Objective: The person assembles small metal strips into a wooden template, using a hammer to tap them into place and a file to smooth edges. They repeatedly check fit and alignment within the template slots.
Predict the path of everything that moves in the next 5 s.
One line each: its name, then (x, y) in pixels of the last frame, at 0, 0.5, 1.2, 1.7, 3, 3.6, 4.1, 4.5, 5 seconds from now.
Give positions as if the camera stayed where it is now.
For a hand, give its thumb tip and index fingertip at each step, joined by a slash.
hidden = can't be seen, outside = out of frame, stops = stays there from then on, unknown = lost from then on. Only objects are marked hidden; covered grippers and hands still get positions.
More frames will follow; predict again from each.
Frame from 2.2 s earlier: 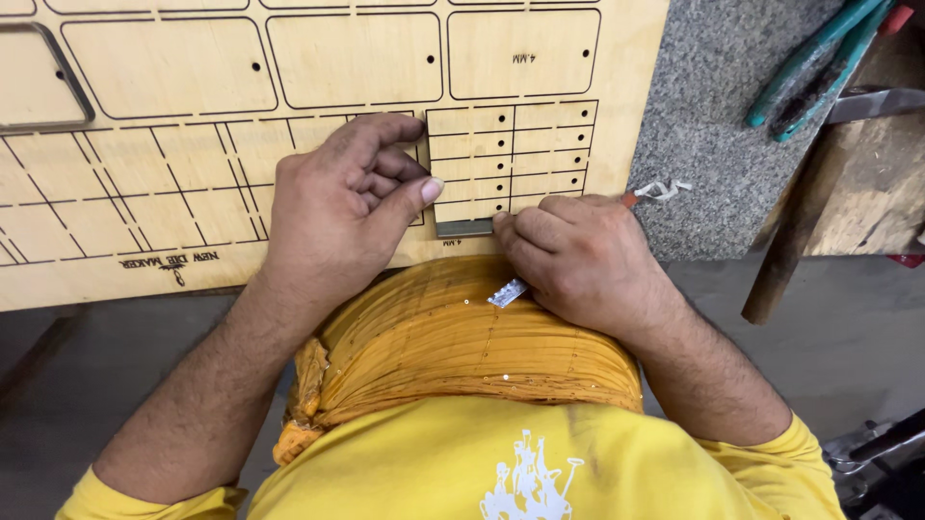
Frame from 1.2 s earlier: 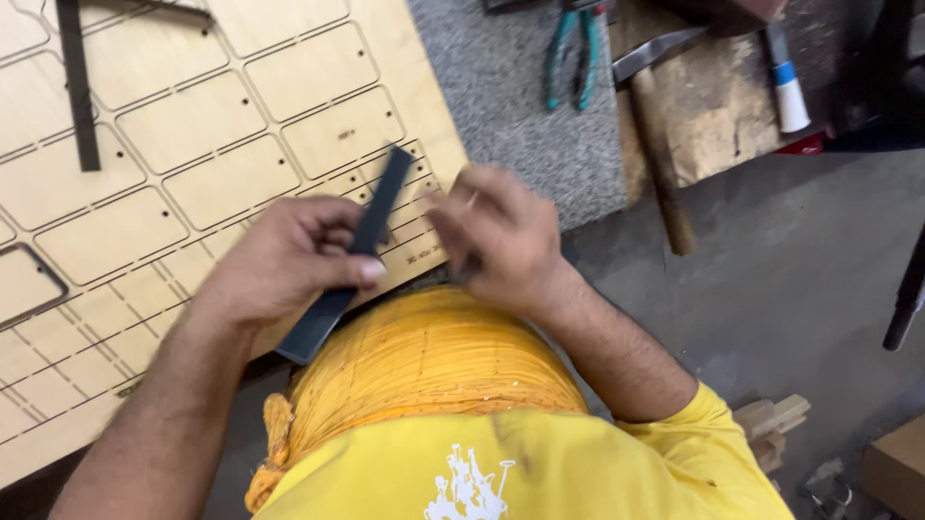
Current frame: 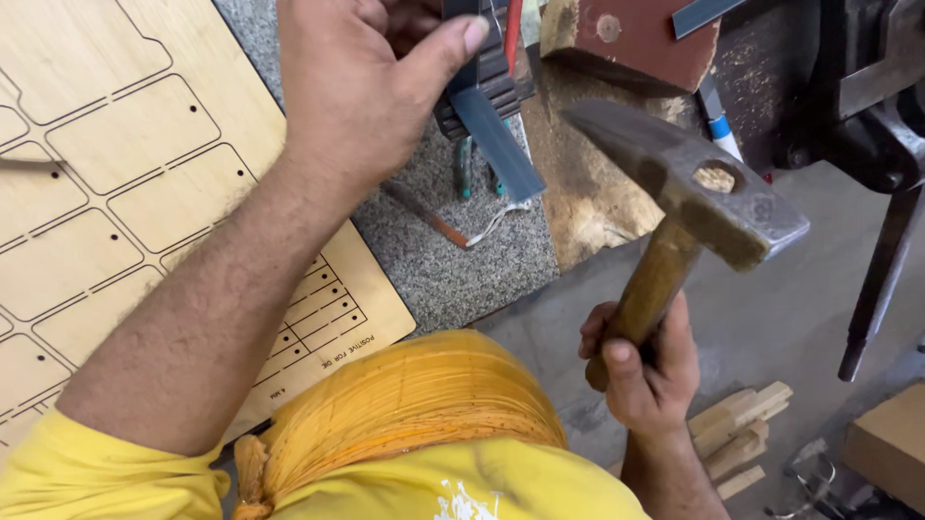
L-shaped bent steel strip: (468, 98) (474, 114) (475, 106) (467, 112) (297, 435) (273, 351) (291, 342) (287, 343) (262, 358)
wooden-handled hammer: (668, 253) (584, 212) (617, 256) (565, 205) stops
left hand: (479, 21)/outside (476, 35)/(457, 28) (477, 37)/(462, 21) (474, 37)/(465, 31) (321, 387)/(344, 331) (184, 384)/(178, 386) (202, 375)/(192, 380) (206, 371)/(196, 376) (215, 381)/(200, 371)
right hand: (618, 339)/(654, 276) (564, 324)/(613, 268) (562, 332)/(622, 288) (557, 312)/(595, 256) (369, 380)/(331, 381) (338, 338)/(301, 340) (354, 336)/(312, 336) (350, 338)/(314, 338) (335, 354)/(296, 357)

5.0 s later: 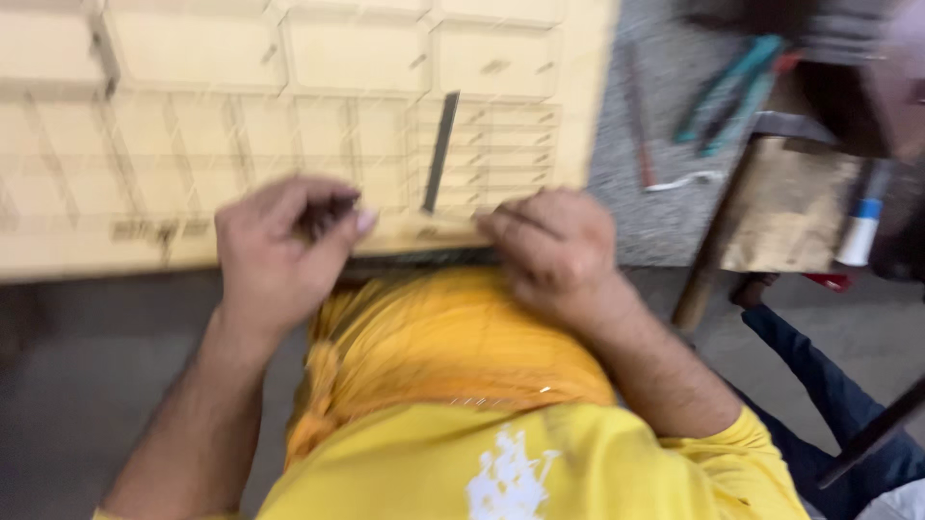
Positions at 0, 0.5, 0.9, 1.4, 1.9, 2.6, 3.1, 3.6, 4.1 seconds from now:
L-shaped bent steel strip: (432, 202) outside outside outside outside outside (482, 214) (416, 220) (418, 222)
wooden-handled hammer: (727, 202) (778, 179) (743, 200) outside outside (754, 216) (772, 189) stops
left hand: (370, 204)/(361, 187) outside outside outside outside outside (528, 241)/(523, 214) (367, 226)/(364, 208) (405, 221)/(402, 201)
right hand: (500, 232)/(477, 214) (747, 205)/(791, 191) (719, 247)/(748, 203) (879, 186)/outside outside (723, 256)/(759, 210) (549, 258)/(558, 227) (495, 234)/(477, 218) (502, 251)/(473, 223)

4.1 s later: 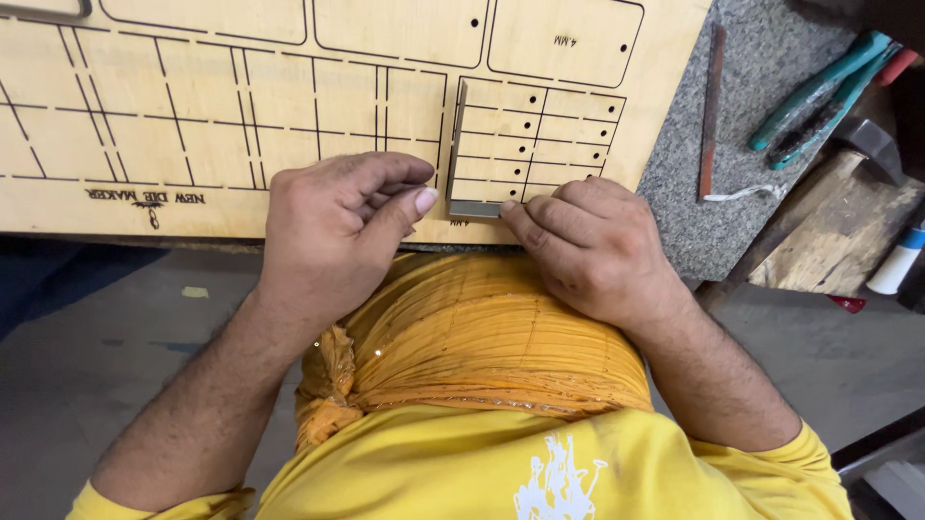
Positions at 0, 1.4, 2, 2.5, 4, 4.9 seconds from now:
L-shaped bent steel strip: (454, 202) (520, 248) stops
thin orange file blade with string: (711, 113) (727, 100) (788, 213) (838, 305) (752, 251) (745, 167)
long notched steel strip: hidden outside outside outside (269, 227) (165, 206)
left hand: (424, 191)/(423, 165) (447, 208)/(431, 169) (83, 15)/(62, 38) outside (87, 236)/(60, 203) (448, 307)/(434, 280)
right hand: (531, 243)/(506, 206) (727, 121)/(748, 117) outside (858, 299)/(850, 305) (759, 260)/(761, 264) (698, 203)/(724, 170)

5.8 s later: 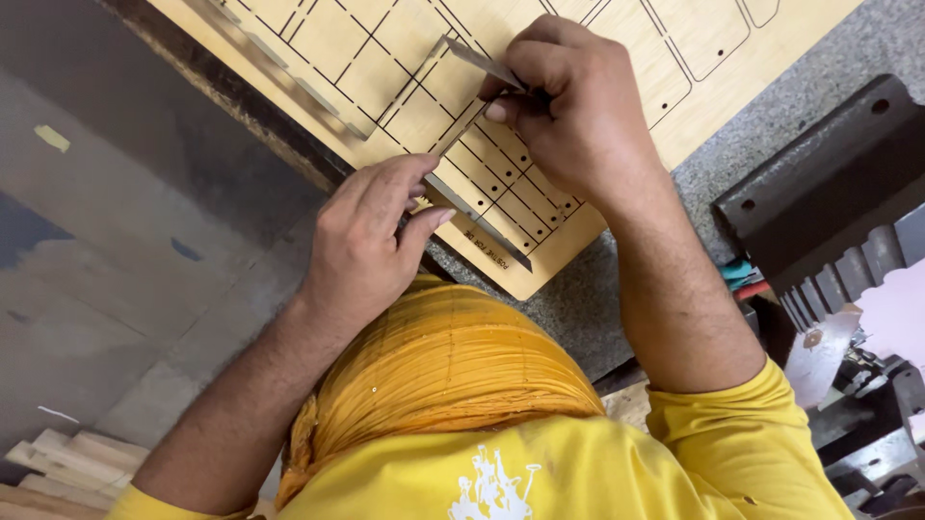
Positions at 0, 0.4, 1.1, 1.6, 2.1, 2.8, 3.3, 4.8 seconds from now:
L-shaped bent steel strip: (434, 173) (444, 170) (451, 181) (450, 182) (449, 181) (448, 182) (450, 184) (459, 184)
thin orange file blade with string: (499, 72) (506, 102) (548, 79) (561, 93) (553, 90) (551, 94) (548, 98) (552, 105)
left hand: (449, 211)/(435, 163) (439, 204)/(452, 183) (453, 198)/(431, 171) (454, 205)/(435, 182) (462, 209)/(433, 189) (463, 209)/(436, 185) (460, 211)/(436, 183) (466, 209)/(446, 183)
right hand: (487, 106)/(493, 87) (492, 112)/(500, 89) (499, 104)/(520, 89) (509, 109)/(533, 103) (507, 108)/(532, 98) (507, 112)/(526, 95) (506, 114)/(529, 96) (519, 113)/(538, 96)

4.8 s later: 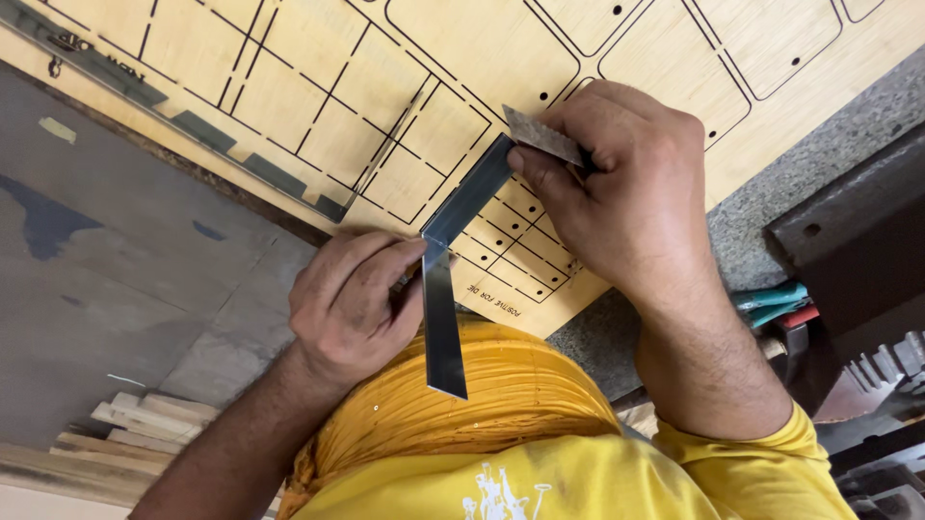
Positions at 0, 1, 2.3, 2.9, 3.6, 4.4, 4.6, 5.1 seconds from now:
L-shaped bent steel strip: (435, 243) (439, 238) (449, 233) (461, 229) (458, 232) (523, 172) (507, 155) (512, 173)
thin orange file blade with string: (556, 144) (552, 142) (534, 220) (535, 216) (550, 257) (585, 302) (586, 276) (629, 238)
left hand: (447, 263)/(418, 244) (449, 260)/(449, 231) (433, 244)/(469, 226) (441, 252)/(470, 223) (433, 251)/(469, 234) (491, 225)/(454, 149) (506, 183)/(471, 118) (482, 151)/(483, 131)
right hand: (514, 151)/(538, 133) (511, 152)/(538, 137) (549, 237)/(481, 188) (572, 249)/(508, 187) (590, 287)/(505, 220) (583, 273)/(564, 249) (591, 268)/(565, 234) (578, 226)/(591, 212)

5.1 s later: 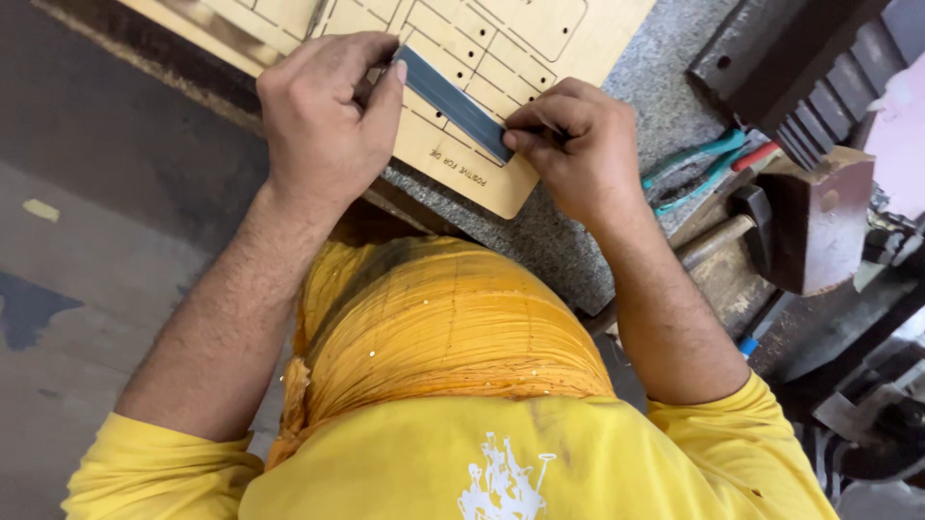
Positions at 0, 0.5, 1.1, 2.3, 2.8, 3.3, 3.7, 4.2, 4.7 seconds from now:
L-shaped bent steel strip: (431, 87) (418, 92) (410, 94) (419, 98) (417, 97) (409, 101) (402, 97) stops
thin orange file blade with string: (552, 134) (537, 137) (536, 132) (540, 135) (539, 131) (475, 116) (448, 111) (479, 130) (478, 125)
left hand: (395, 61)/(390, 40) (358, 97)/(378, 46) (379, 87)/(383, 49) (387, 95)/(382, 54) (380, 73)/(373, 75) (370, 79)/(369, 78) (367, 82)/(369, 80) (372, 83)/(374, 77) (377, 81)/(377, 80)
right hand: (507, 136)/(513, 120) (498, 141)/(501, 121) (495, 140)/(496, 122) (500, 145)/(503, 125) (497, 138)/(498, 122) (475, 126)/(459, 99) (442, 124)/(438, 97) (424, 108)/(428, 100) (422, 107)/(427, 103)

